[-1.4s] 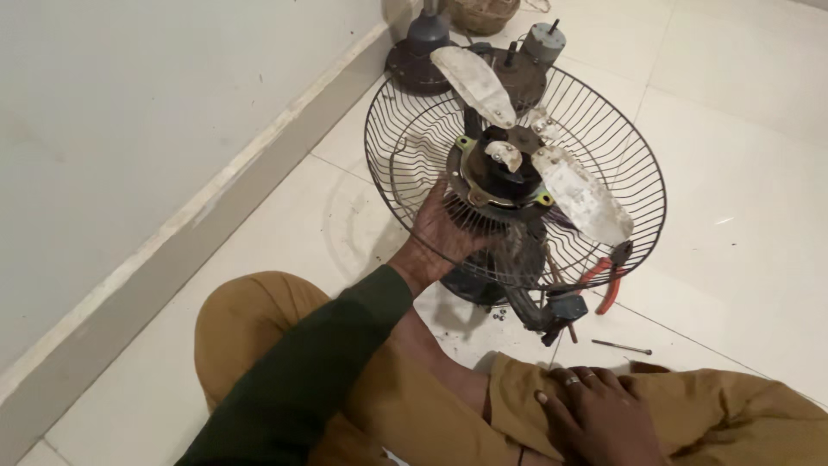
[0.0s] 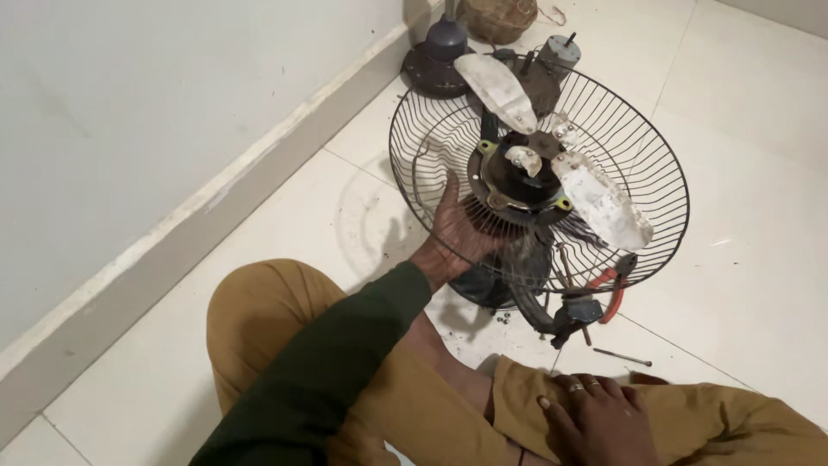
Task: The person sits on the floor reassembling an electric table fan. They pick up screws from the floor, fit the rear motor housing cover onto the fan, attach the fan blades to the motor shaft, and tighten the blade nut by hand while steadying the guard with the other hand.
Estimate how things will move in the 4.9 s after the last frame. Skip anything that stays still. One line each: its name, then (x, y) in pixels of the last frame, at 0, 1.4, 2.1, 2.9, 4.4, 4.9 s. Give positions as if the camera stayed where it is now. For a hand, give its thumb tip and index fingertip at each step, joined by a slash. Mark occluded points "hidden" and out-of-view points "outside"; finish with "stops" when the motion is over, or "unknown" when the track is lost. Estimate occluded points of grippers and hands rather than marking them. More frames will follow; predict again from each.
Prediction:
left hand: (448, 167)/(511, 175) (480, 184)/(491, 178) (458, 157)/(511, 169) (440, 164)/(503, 178) (477, 173)/(507, 166) (469, 150)/(527, 153)
right hand: (548, 404)/(559, 375) (551, 402)/(563, 372) (553, 403)/(562, 374) (556, 396)/(566, 375) (514, 192)/(523, 100) (512, 196)/(507, 100)

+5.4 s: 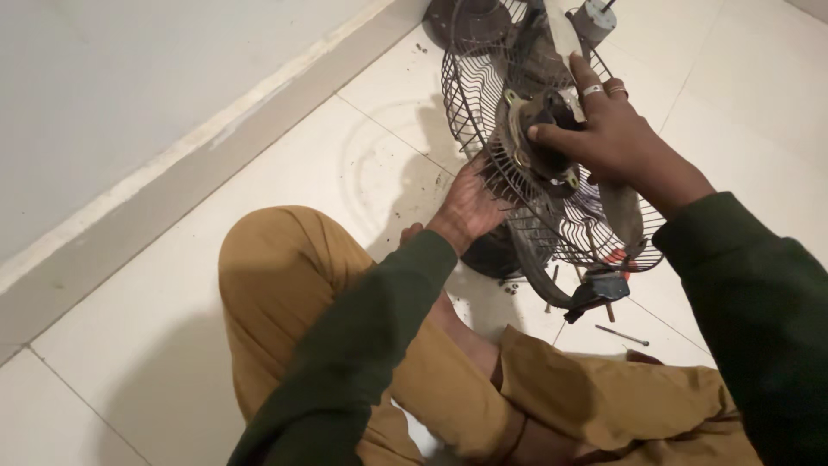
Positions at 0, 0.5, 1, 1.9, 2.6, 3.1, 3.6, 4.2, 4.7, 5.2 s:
table fan with wire guard and white blades: (541, 145) (546, 137) (562, 126) (576, 128) (574, 127) (573, 128) (562, 127) (515, 144) (494, 148) (502, 147)
left hand: (494, 129)/(525, 121) (496, 120)/(540, 125) (496, 107)/(508, 64) (551, 148)/(510, 80) (550, 158)/(508, 76) (547, 158)/(492, 87) (550, 159)/(484, 97) (507, 167)/(486, 133) (476, 190)/(492, 173) (470, 191)/(486, 171)
right hand: (540, 138)/(581, 54) (542, 141)/(586, 44) (596, 107)/(569, 121) (614, 125)/(588, 118) (611, 118)/(568, 127) (612, 120)/(566, 130) (597, 129)/(573, 122) (661, 210)/(646, 203) (549, 274)/(547, 258) (552, 280)/(555, 259)

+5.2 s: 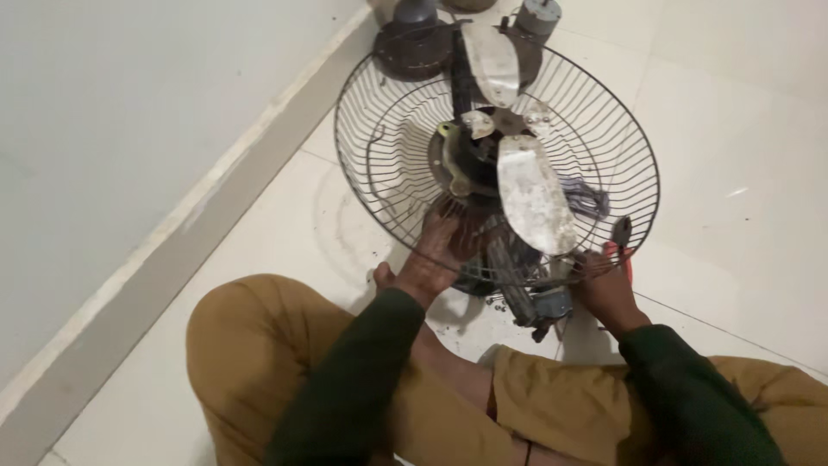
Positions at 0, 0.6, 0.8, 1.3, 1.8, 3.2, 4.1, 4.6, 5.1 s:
table fan with wire guard and white blades: (476, 158) (494, 151) (500, 148) (509, 149) (519, 145) (497, 157) (499, 148) (496, 153) (492, 154)
long thin metal screw: hidden hidden (627, 251) (629, 84) (540, 74) (725, 154) hidden hidden hidden
left hand: (454, 208)/(467, 185) (464, 207)/(477, 184) (456, 192)/(479, 180) (462, 176)/(498, 169) (478, 176)/(472, 157) (452, 192)/(474, 180) (432, 156)/(449, 145) (442, 167)/(467, 160) (464, 206)/(455, 197)
right hand: (567, 277)/(565, 255) (567, 294)/(559, 270) (623, 245)/(624, 234) (701, 62)/(702, 41) (573, 28)/(578, 20) (759, 144)/(753, 136) (530, 174)/(526, 173) (594, 279)/(590, 271) (679, 154)/(674, 162)

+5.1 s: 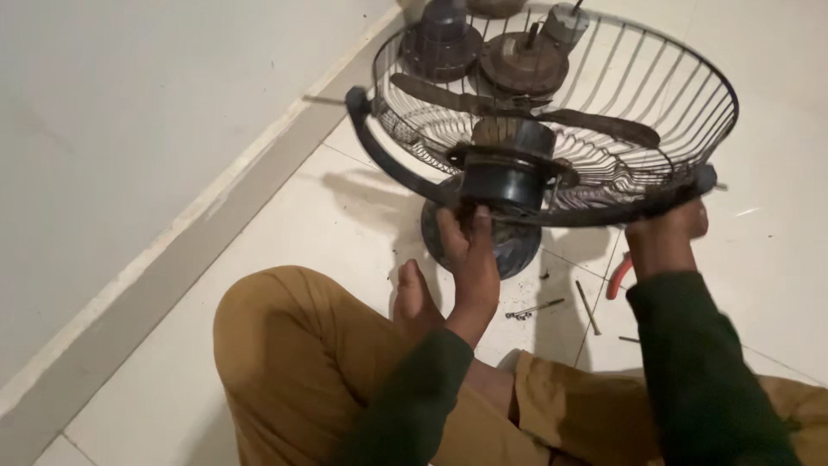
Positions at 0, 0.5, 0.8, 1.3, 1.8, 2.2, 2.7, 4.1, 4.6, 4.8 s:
table fan with wire guard and white blades: (510, 160) (494, 178) (495, 169) (504, 175) (569, 195) (584, 190) (577, 176) (580, 175) stops
long thin metal screw: hidden hidden hidden hidden hidden hidden (697, 202) (639, 238) (651, 243) (653, 243)
left hand: (480, 211)/(471, 201) (470, 225)/(463, 205) (453, 215)/(443, 204) (334, 168)/(367, 152) (371, 272)/(367, 248) (508, 277)/(475, 198) (424, 192)/(458, 208) (416, 195)/(451, 207) (423, 198)/(457, 207) (430, 198)/(460, 208)
right hand: (698, 170)/(693, 177) (560, 266)/(560, 250) (530, 244)/(513, 229) (670, 247)/(623, 227) (805, 153)/(731, 154) (787, 118)/(741, 127) (788, 173)/(796, 133) (702, 247)/(689, 229) (711, 247)/(704, 233) (714, 251)/(705, 237)

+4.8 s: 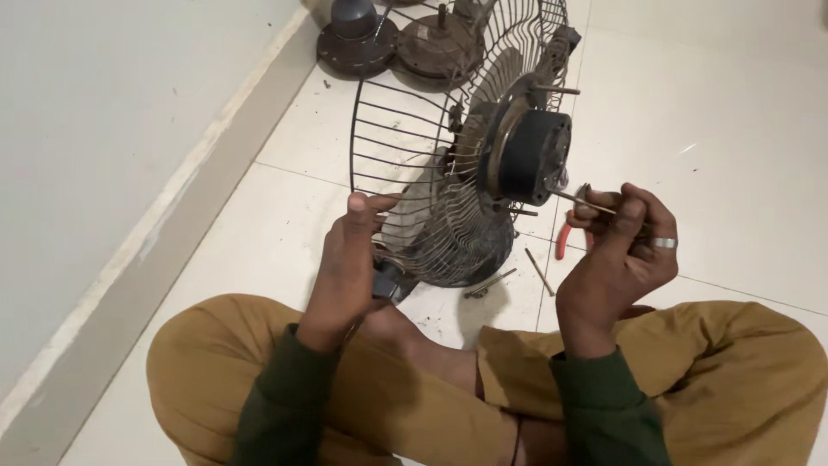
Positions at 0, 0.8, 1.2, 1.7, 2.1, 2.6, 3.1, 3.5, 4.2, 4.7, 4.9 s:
table fan with wire guard and white blades: (505, 149) (503, 152) (498, 150) (495, 150) (486, 148) (468, 145) (462, 140) (455, 142) (455, 144) (480, 145) (466, 149)
long thin metal screw: (582, 202) (566, 204) (560, 207) (555, 199) (562, 169) (545, 163) (545, 152) (539, 149) (545, 152) (544, 163) (554, 168)
left hand: (351, 201)/(395, 203) (365, 202)/(411, 200) (372, 202)/(408, 203) (383, 206)/(410, 210) (399, 212)/(417, 213) (397, 213)/(421, 204) (401, 213)/(407, 208) (387, 210)/(392, 225) (403, 218)/(399, 233) (407, 224)/(406, 240) (411, 226)/(412, 238)
right hand: (636, 200)/(627, 188) (612, 203)/(597, 190) (564, 207)/(562, 204) (569, 191)/(557, 197) (569, 162)/(573, 174) (557, 160)/(550, 171) (553, 145)/(554, 156) (551, 137)/(561, 139) (616, 117)/(586, 70) (556, 143)/(560, 98) (619, 110)/(596, 71)

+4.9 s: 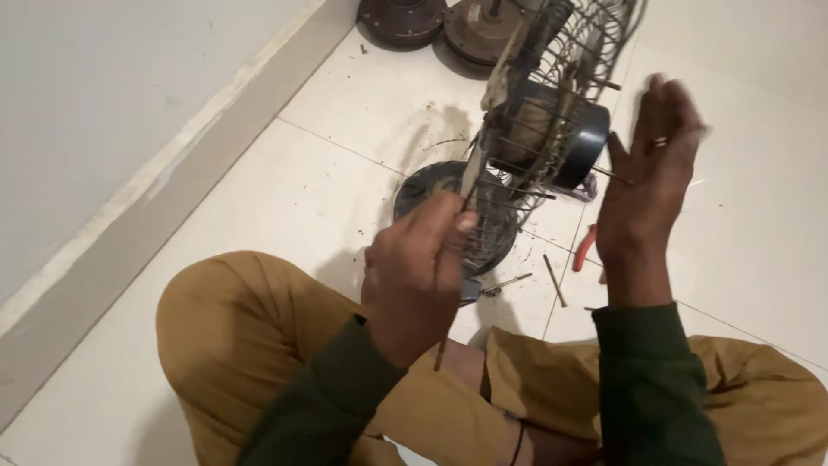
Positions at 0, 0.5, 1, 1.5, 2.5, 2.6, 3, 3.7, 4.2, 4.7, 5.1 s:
table fan with wire guard and white blades: (546, 135) (541, 131) (528, 134) (536, 124) (539, 136) (537, 137) (539, 138) (542, 138) (551, 148) (548, 149) (542, 156)
left hand: (468, 209)/(462, 223) (482, 229)/(473, 238) (503, 243)/(498, 236) (498, 234)/(488, 238) (526, 266)/(512, 260) (539, 271)/(526, 260) (544, 276)/(527, 270) (544, 280)/(525, 282) (561, 299)/(527, 298) (446, 201)/(445, 212) (488, 139)/(490, 143)
right hand: (702, 123)/(676, 77) (748, 173)/(712, 136) (661, 214)/(631, 162) (821, 227)/(790, 160) (687, 126)/(643, 80) (668, 115)/(616, 77) (687, 167)/(626, 121) (597, 198)/(598, 192) (594, 213)/(587, 195) (597, 174)/(549, 155) (575, 172)/(538, 154)

